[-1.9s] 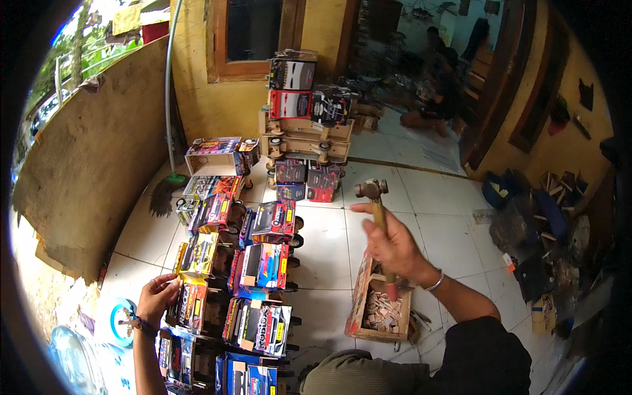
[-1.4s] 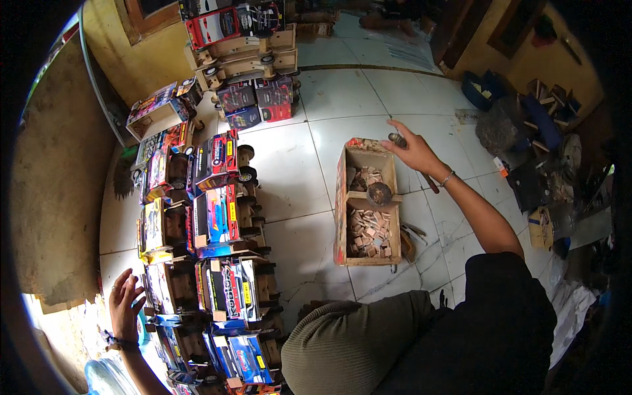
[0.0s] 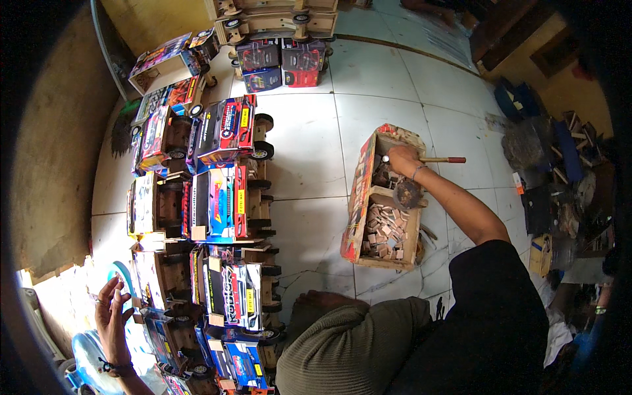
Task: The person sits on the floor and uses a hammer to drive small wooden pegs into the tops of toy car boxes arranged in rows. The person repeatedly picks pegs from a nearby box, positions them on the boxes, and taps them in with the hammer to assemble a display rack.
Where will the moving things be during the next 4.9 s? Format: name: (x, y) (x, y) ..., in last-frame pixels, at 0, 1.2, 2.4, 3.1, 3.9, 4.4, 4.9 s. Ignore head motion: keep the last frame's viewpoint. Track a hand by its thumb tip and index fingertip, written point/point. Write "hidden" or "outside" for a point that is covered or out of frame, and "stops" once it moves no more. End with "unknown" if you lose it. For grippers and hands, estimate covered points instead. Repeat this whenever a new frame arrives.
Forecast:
hammer with red-tipped wooden handle: (423, 160) (443, 174) (440, 168) (429, 174) (326, 342) (345, 270) (324, 257)
small square wooden piece: hidden (398, 149) (402, 188) (402, 188) hidden hidden hidden
small square wooden piece: hidden hidden hidden hidden hidden (104, 326) (118, 249)
left hand: (115, 293)/(114, 279) (278, 363)/(257, 319) outside/(351, 355) outside/(347, 350) (296, 390)/(275, 370) (110, 339)/(91, 311) (111, 261)/(113, 240)
right hand: (395, 164)/(396, 161) (419, 151)/(387, 157) (395, 158)/(404, 155) (388, 169)/(391, 162) (308, 365)/(294, 342) unknown

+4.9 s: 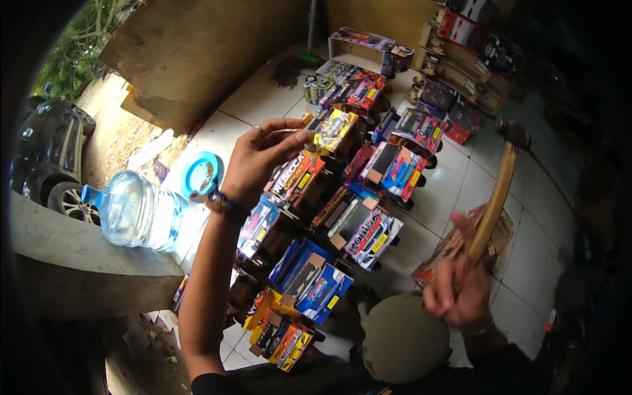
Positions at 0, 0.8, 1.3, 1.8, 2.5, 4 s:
hammer with red-tipped wooden handle: (491, 212) (457, 138) (406, 124) (389, 123) (374, 124) (366, 124)
small square wooden piece: (308, 135) (332, 108) (332, 107) (330, 108) hidden (327, 105)
left hand: (301, 137)/(302, 128) (331, 106)/(330, 107) stops
right hand: (481, 250)/(455, 203) (449, 168)/(445, 149) (414, 146)/(411, 129) (400, 142)/(395, 122) (397, 142)/(380, 115) (397, 133)/(378, 110)

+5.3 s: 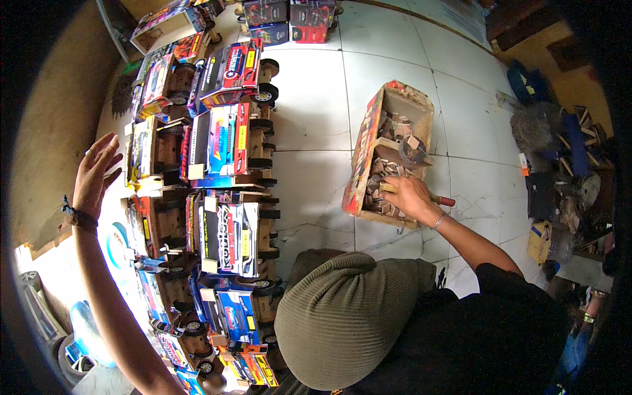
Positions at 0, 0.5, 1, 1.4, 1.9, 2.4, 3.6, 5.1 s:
hammer with red-tipped wooden handle: (413, 194) (421, 171) (325, 138) (317, 186) (327, 166) (309, 171) (147, 124) (141, 129)
small square wooden piece: hidden (364, 184) (114, 174) (138, 167) (143, 165) (142, 164) stops
left hand: (109, 144)/(113, 136) (208, 143)/(219, 112) (104, 182)/(115, 163) (130, 167)/(132, 164) (134, 164)/(138, 163) (135, 162)/(139, 162) (134, 159)/(136, 157) (132, 157)/(136, 158)
right hand: (384, 195)/(391, 188) (393, 165)/(383, 167) (295, 31)/(252, 57) (306, 110)/(282, 119) (320, 85)/(298, 95) (300, 202)/(284, 166) (180, 123)/(141, 114) (189, 121)/(134, 130)

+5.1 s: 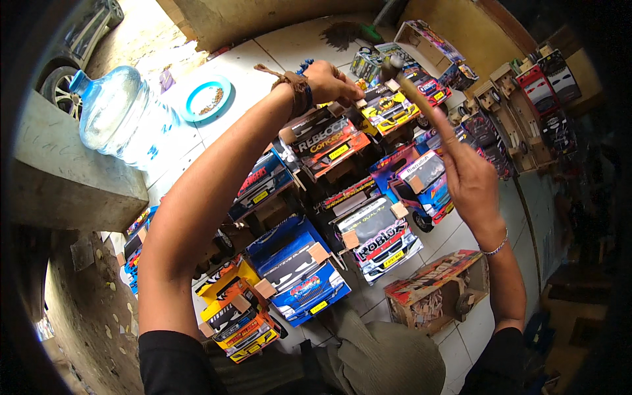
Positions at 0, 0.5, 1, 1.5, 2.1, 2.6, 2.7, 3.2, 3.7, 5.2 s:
hammer with red-tipped wooden handle: (428, 114) (421, 125) (436, 112) (413, 131) (467, 130) (484, 259) (481, 284) (523, 330) (442, 338) (454, 325)
pliers with white handles: hidden hidden hidden hidden hidden hidden hidden (426, 337) (426, 337) (480, 339)
small square wooden piece: (360, 103) (363, 100) (363, 102) (361, 103) (368, 80) hidden hidden hidden hidden (482, 278)
left hand: (365, 95)/(357, 96) (368, 90)/(360, 91) (369, 94)/(360, 93) (367, 96)/(358, 95) (369, 72)/(366, 72) (426, 210)/(423, 177) (383, 234)/(400, 209) (400, 312)/(397, 308) (478, 302)/(482, 302) (481, 279)/(483, 273)
right hand: (444, 155)/(439, 115) (441, 151)/(436, 113) (444, 151)/(443, 112) (436, 160)/(431, 121) (479, 169)/(485, 138) (485, 256)/(472, 245) (482, 278)/(468, 258) (529, 330)/(536, 302) (440, 330)/(446, 328) (473, 342)/(476, 338)

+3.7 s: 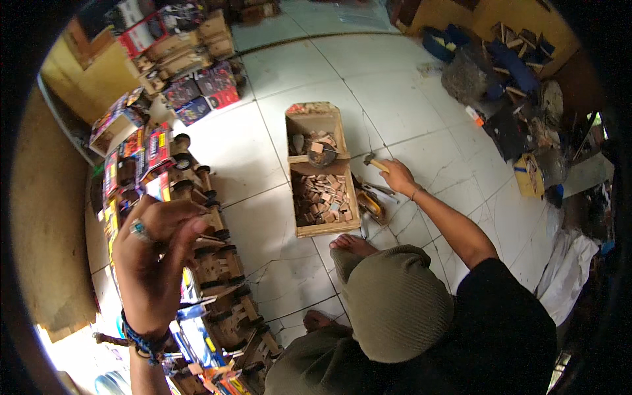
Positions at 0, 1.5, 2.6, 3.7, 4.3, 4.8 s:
hammer with red-tipped wooden handle: (389, 172) (369, 161) (369, 161) (369, 161) (369, 161) (341, 141)
pliers with white handles: (380, 189) (392, 130) (317, 145) (335, 126) (300, 120) (306, 118)
small square wooden piece: hidden (284, 140) (273, 140) hidden (240, 184) (188, 208)
left hand: (195, 228)/(193, 224) (282, 142)/(280, 137) (267, 150)/(264, 140) (276, 163)/(271, 152) (252, 187)/(233, 174) (124, 293)/(113, 286)
right hand: (380, 171)/(382, 163) (390, 145)/(389, 138) (330, 160)/(315, 141) (346, 141)/(342, 133) (309, 130)/(300, 113) (382, 178)/(381, 167)

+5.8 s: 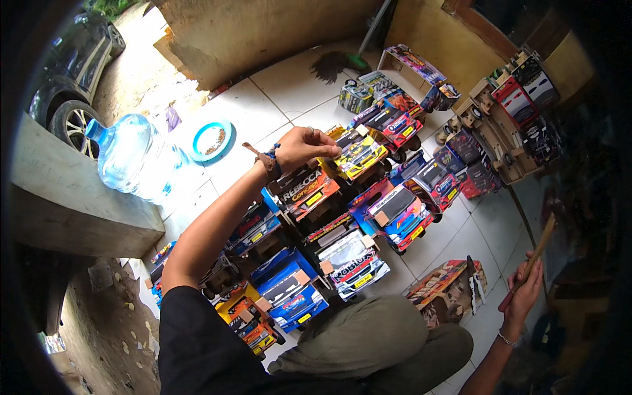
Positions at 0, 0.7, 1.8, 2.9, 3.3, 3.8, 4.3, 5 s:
hammer with red-tipped wooden handle: (531, 261) (415, 171) (390, 158) (386, 158) (377, 165) (487, 192) (562, 325) (551, 348)
left hand: (337, 151)/(333, 149) (336, 152)/(331, 153) (335, 153)/(332, 152) (333, 151)/(331, 154) (332, 150)/(331, 152) (323, 147)/(321, 149) (403, 138)/(397, 135) (399, 320)/(411, 322)
right hand: (538, 262)/(529, 253) (429, 197)/(428, 166) (397, 175)/(393, 146) (398, 177)/(388, 148) (394, 185)/(382, 156) (468, 204)/(469, 177) (559, 302)/(553, 282) (550, 344)/(548, 327)

